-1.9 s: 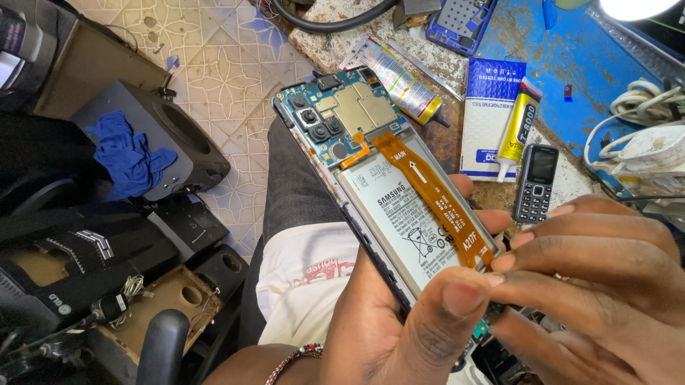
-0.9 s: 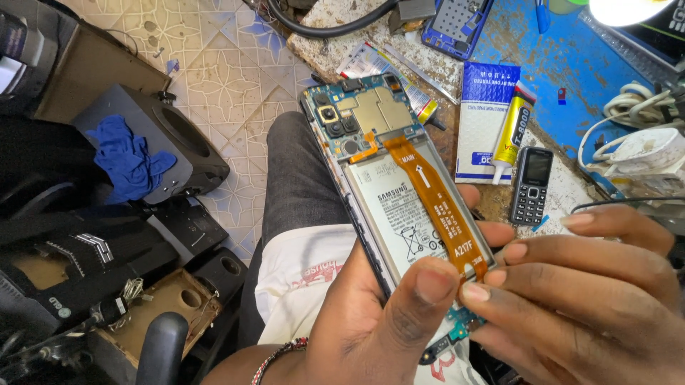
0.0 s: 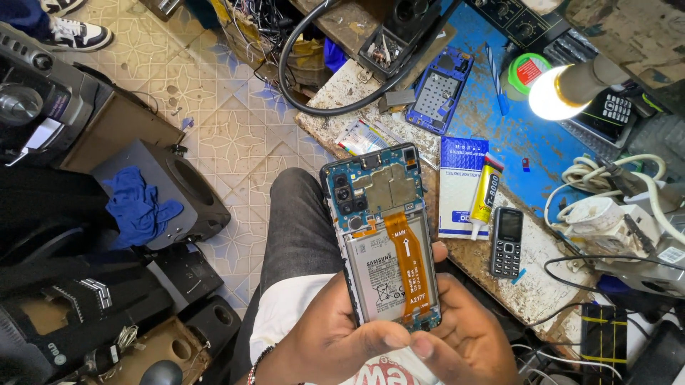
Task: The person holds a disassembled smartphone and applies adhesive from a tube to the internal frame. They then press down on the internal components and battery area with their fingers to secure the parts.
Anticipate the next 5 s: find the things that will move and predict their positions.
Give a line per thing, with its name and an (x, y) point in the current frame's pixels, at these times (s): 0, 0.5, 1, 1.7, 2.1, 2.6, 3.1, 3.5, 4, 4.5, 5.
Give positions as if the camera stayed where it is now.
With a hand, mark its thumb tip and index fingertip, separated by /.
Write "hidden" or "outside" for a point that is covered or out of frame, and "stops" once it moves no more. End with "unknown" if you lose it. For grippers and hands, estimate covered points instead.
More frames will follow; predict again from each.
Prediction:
disassembled Samsung smartphone: (383, 242) (368, 248) (376, 255) (368, 252) (374, 264) (400, 277) (395, 282) (392, 282) (390, 283) (382, 298) (375, 295)
left hand: (403, 331)/(428, 258) (332, 267)/(402, 227) (418, 314)/(401, 241) (408, 308)/(401, 242) (402, 291)/(405, 251) (376, 264)/(395, 236) (377, 267)/(388, 249) (375, 267)/(385, 248) (372, 267)/(380, 230) (315, 261)/(424, 197) (330, 300)/(445, 214)
right hand: (418, 330)/(399, 280) (385, 334)/(378, 263) (412, 317)/(416, 308) (470, 286)/(450, 335) (396, 290)/(391, 258) (398, 303)/(399, 287) (393, 306)/(401, 282) (390, 307)/(402, 281) (389, 308)/(401, 284) (396, 305)/(368, 276) (397, 299)/(378, 286)

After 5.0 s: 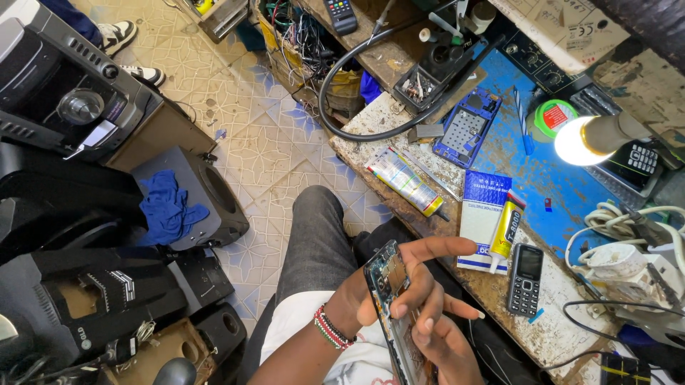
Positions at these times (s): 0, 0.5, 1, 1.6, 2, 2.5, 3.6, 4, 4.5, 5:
disassembled Samsung smartphone: (398, 317) (401, 318) (411, 303) stops
left hand: (365, 313)/(474, 245) (384, 310)/(459, 239) (434, 293)/(433, 223) (435, 288)/(429, 220) (439, 290)/(433, 222) stops
right hand: (416, 324)/(397, 309) (420, 314)/(396, 369) (439, 303)/(434, 300) (438, 299)/(430, 307) (437, 303)/(429, 305) (437, 303)/(429, 309) stops

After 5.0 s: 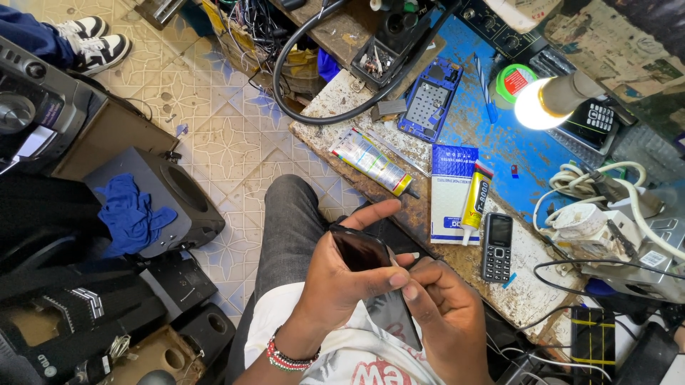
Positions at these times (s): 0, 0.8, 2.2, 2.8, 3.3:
disassembled Samsung smartphone: (377, 289) (377, 289) (343, 302) (370, 271) (359, 269)
left hand: (404, 275)/(396, 204) (405, 274)/(397, 203) (310, 284)/(378, 193) (326, 224)/(398, 231) (313, 221)/(408, 239)
right hand: (408, 284)/(402, 290) (407, 283)/(402, 289) (388, 310)/(343, 326) (382, 313)/(372, 293) (408, 304)/(390, 304)

